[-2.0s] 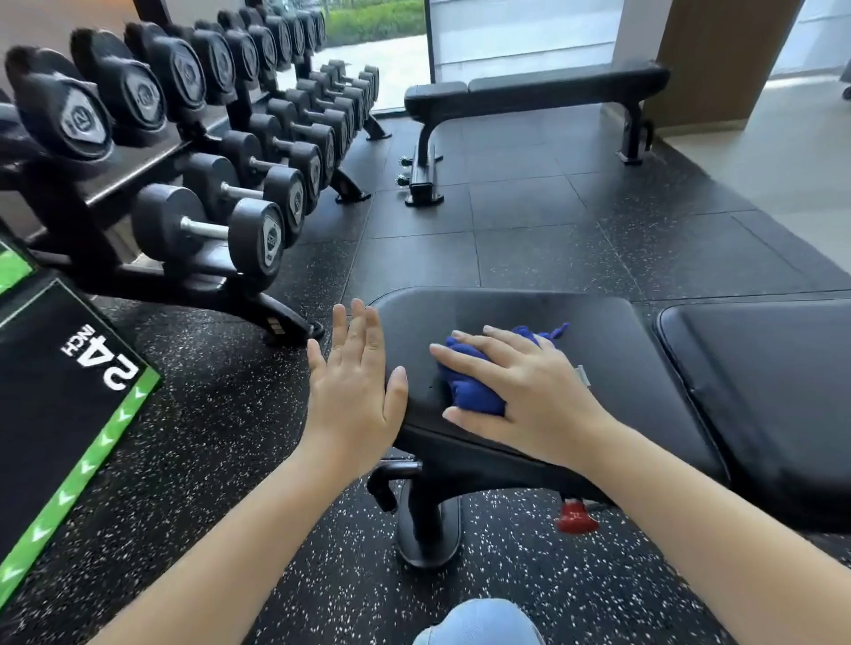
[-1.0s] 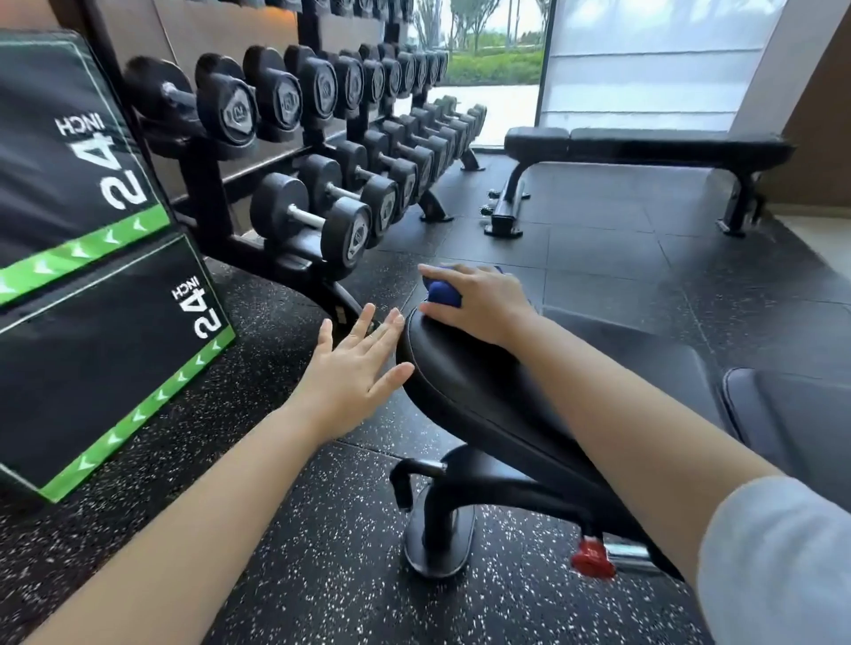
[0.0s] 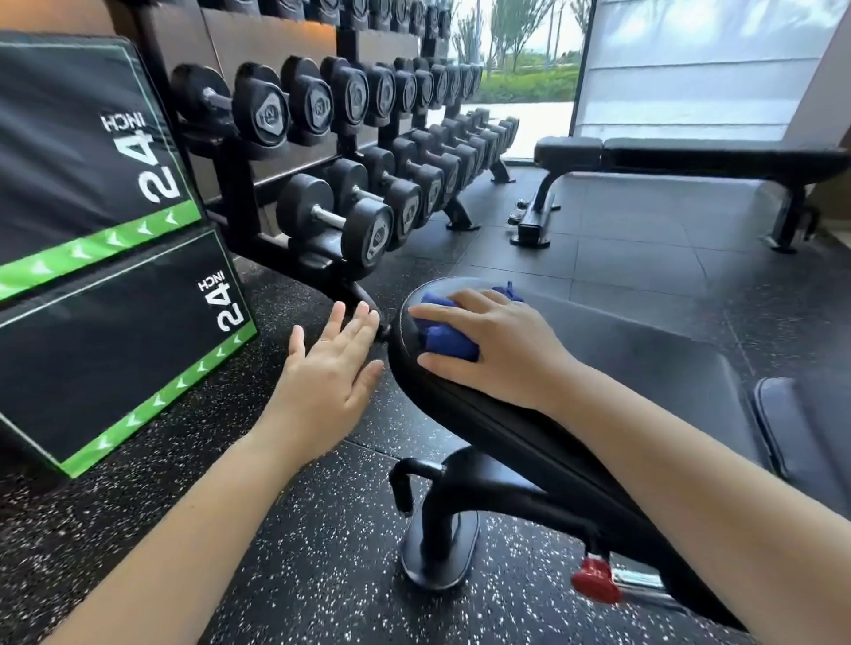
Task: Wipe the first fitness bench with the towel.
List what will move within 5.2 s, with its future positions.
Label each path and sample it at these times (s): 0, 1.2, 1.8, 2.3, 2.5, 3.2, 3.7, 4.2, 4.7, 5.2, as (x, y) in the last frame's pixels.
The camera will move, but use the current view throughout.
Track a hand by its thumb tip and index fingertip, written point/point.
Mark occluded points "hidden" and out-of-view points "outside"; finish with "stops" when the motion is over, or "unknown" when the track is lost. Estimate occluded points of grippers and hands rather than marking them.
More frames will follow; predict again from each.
blue towel: (459, 326) (751, 556) (714, 537) (716, 548) (684, 529) (601, 481) (539, 447) (457, 391) (444, 374) (468, 394)
left hand: (381, 359)/(373, 301) (570, 451)/(566, 375) (565, 442)/(575, 377) (527, 437)/(544, 375) (497, 420)/(509, 363) (452, 405)/(468, 349) (393, 378)/(400, 319) (352, 370)/(363, 317) (365, 359)/(374, 303) (396, 351)/(411, 308)
right hand: (415, 355)/(406, 311) (646, 512)/(715, 476) (627, 513)/(670, 462) (638, 522)/(689, 481) (588, 495)/(636, 455) (539, 475)/(581, 410) (491, 452)/(521, 393) (421, 407)/(438, 349) (400, 397)/(424, 336) (429, 403)/(451, 345)

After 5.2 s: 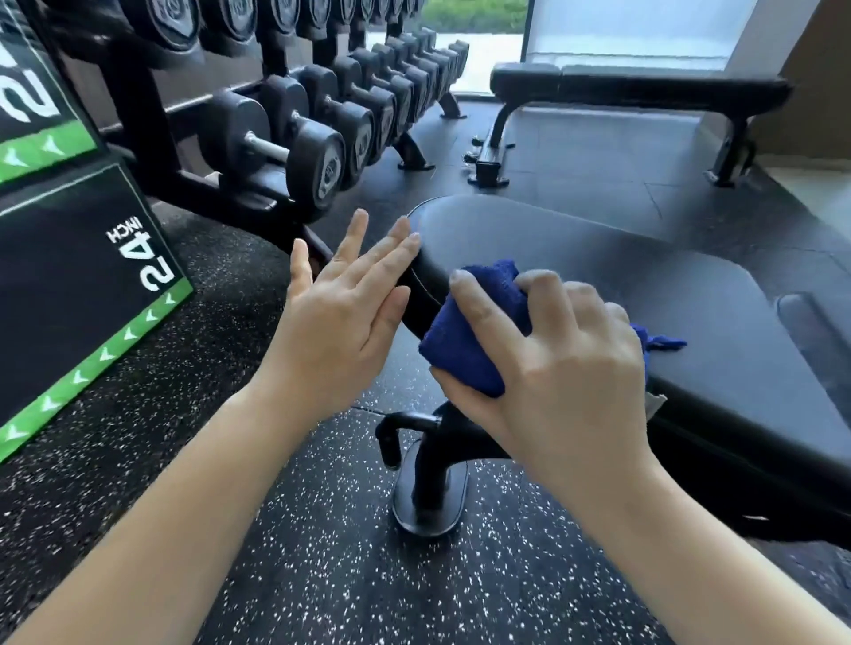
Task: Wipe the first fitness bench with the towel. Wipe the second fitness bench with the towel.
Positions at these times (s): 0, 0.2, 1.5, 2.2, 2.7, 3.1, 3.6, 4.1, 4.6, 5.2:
blue towel: (503, 330) (510, 327) (438, 230) hidden outside outside outside outside outside outside
left hand: (406, 281)/(416, 229) (403, 279)/(418, 244) (17, 67)/(101, 29) unknown
right hand: (453, 346)/(477, 270) (441, 343)/(465, 275) (373, 264)/(422, 210) unknown

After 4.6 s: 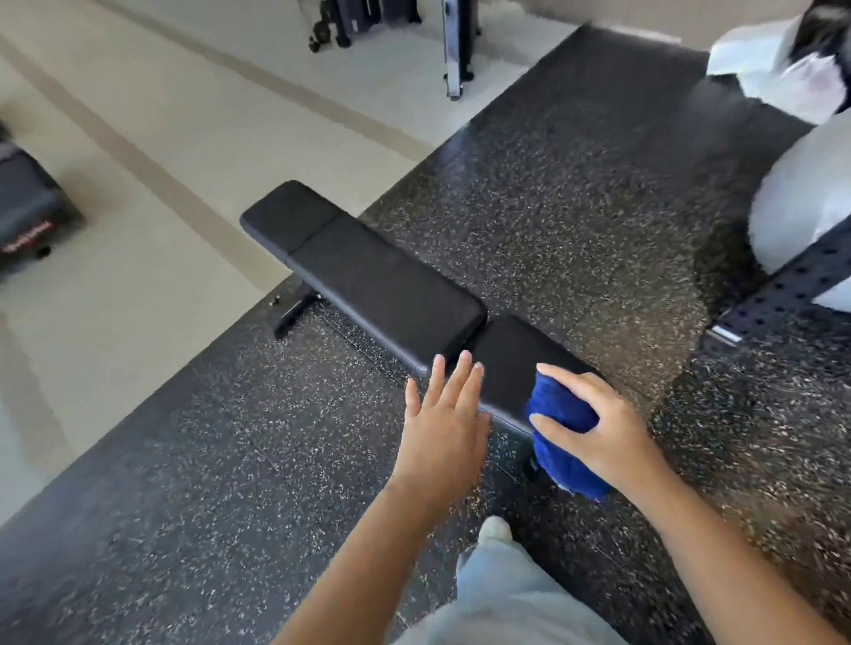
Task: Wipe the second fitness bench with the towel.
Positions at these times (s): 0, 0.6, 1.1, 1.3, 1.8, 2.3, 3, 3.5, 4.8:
blue towel: (565, 434) (561, 436) (597, 487) (590, 462) (588, 447) (589, 452) (585, 450) (576, 448) (506, 420)
left hand: (484, 408)/(475, 357) (482, 383)/(507, 361) (544, 427)/(557, 414) (560, 429)/(579, 410) (561, 430)/(579, 409) (563, 429)/(583, 407) (550, 423)/(581, 398) (515, 403)/(533, 381) (468, 379)/(481, 357)
right hand: (537, 422)/(534, 367) (556, 410)/(592, 386) (602, 465)/(638, 463) (597, 443)/(633, 446) (589, 428)/(616, 425) (578, 436)/(603, 428) (584, 435)/(608, 436) (568, 435)/(599, 432) (487, 408)/(494, 393)

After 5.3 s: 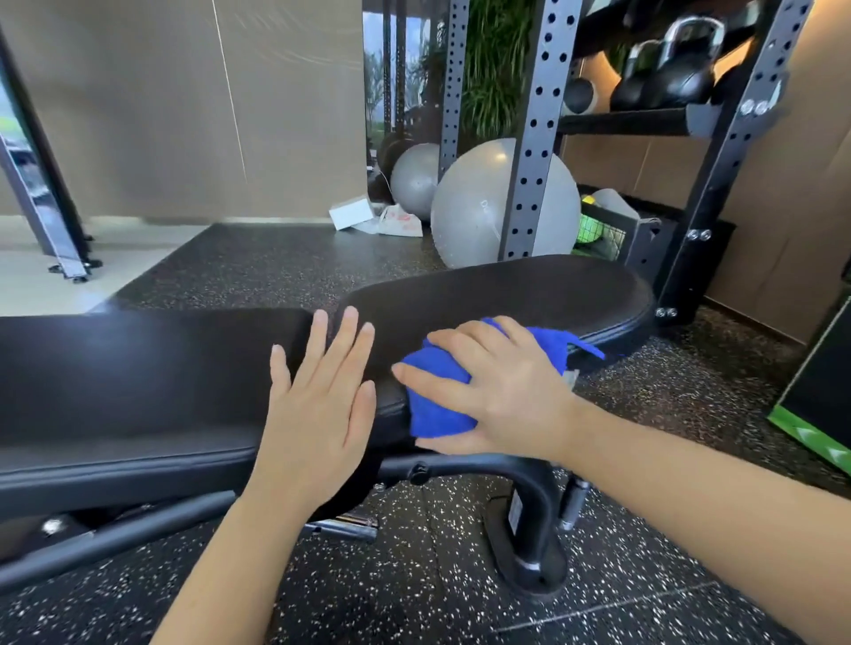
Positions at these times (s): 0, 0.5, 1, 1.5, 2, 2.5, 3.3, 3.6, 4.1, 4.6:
blue towel: (468, 380) (492, 377) (465, 380) (396, 401) (422, 389) (413, 400) (417, 401) (419, 399) (319, 446) (213, 448)
left hand: (367, 376)/(366, 322) (310, 390)/(311, 347) (254, 406)/(254, 360) (227, 399)/(228, 354) (251, 402)/(242, 364) (260, 407)/(260, 363) (262, 429)/(261, 383) (258, 439)/(258, 387) (126, 451)/(144, 394) (70, 431)/(90, 371)
right hand: (418, 420)/(412, 353) (431, 419)/(425, 354) (419, 415)/(415, 354) (350, 446)/(345, 386) (374, 435)/(371, 373) (355, 441)/(366, 373) (351, 422)/(373, 373) (357, 432)/(375, 376) (267, 477)/(258, 410) (168, 476)/(145, 422)

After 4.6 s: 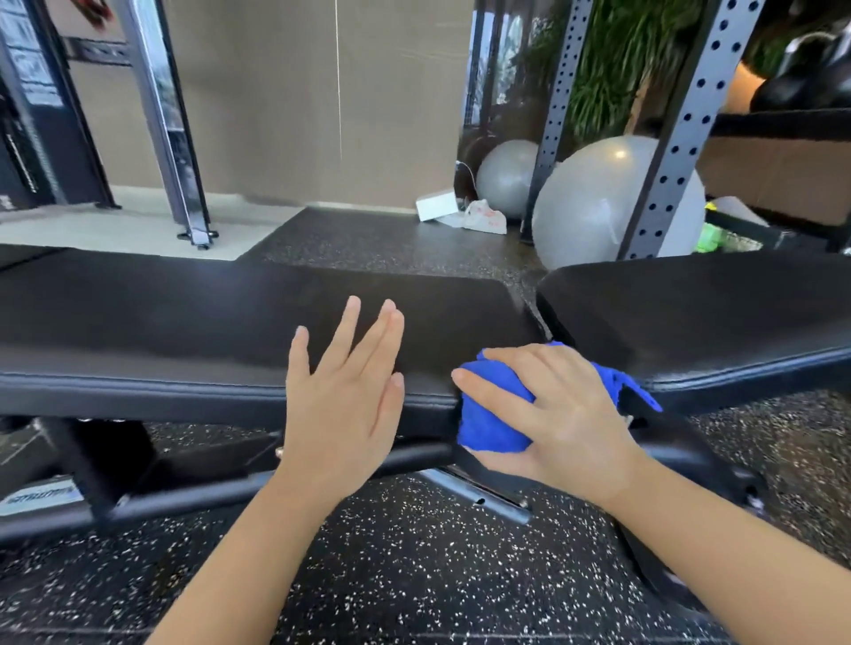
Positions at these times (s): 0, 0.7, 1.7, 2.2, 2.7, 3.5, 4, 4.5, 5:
blue towel: (519, 396) (506, 397) (418, 398) (421, 401) (412, 402) (295, 389) (244, 382) (191, 381) (140, 377)
left hand: (390, 364)/(389, 314) (395, 368)/(392, 320) (319, 369)/(323, 328) (293, 368)/(298, 322) (238, 368)/(242, 321) (122, 385)/(137, 329) (67, 412)/(92, 355) outside outside
right hand: (464, 417)/(459, 364) (460, 420)/(459, 362) (348, 423)/(354, 365) (348, 430)/(353, 369) (346, 430)/(344, 369) (244, 432)/(231, 362) (188, 428)/(179, 361) (136, 426)/(122, 356) (99, 425)/(73, 356)

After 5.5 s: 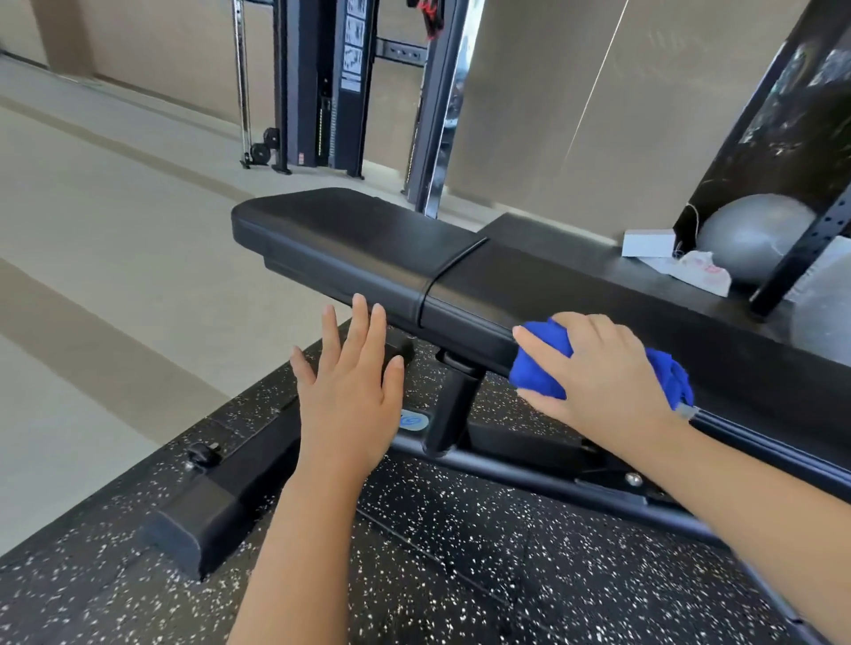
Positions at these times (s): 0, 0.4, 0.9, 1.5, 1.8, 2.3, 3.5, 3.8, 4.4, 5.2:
blue towel: (582, 364) (459, 305) (402, 279) (310, 241) (353, 263) (301, 242) (426, 299) (505, 331) (798, 452) outside
left hand: (390, 346)/(373, 298) (365, 332)/(342, 288) (340, 331)/(316, 292) (256, 317)/(227, 282) (223, 327)/(194, 294) (213, 334)/(174, 298) (336, 326)/(314, 286) (434, 334)/(414, 283) (757, 344)/(729, 282) outside
right hand: (529, 386)/(529, 325) (412, 334)/(414, 279) (358, 309)/(359, 258) (265, 258)/(260, 211) (325, 292)/(309, 247) (286, 278)/(274, 241) (400, 328)/(384, 285) (473, 375)/(457, 312) (748, 475)/(731, 409) outside

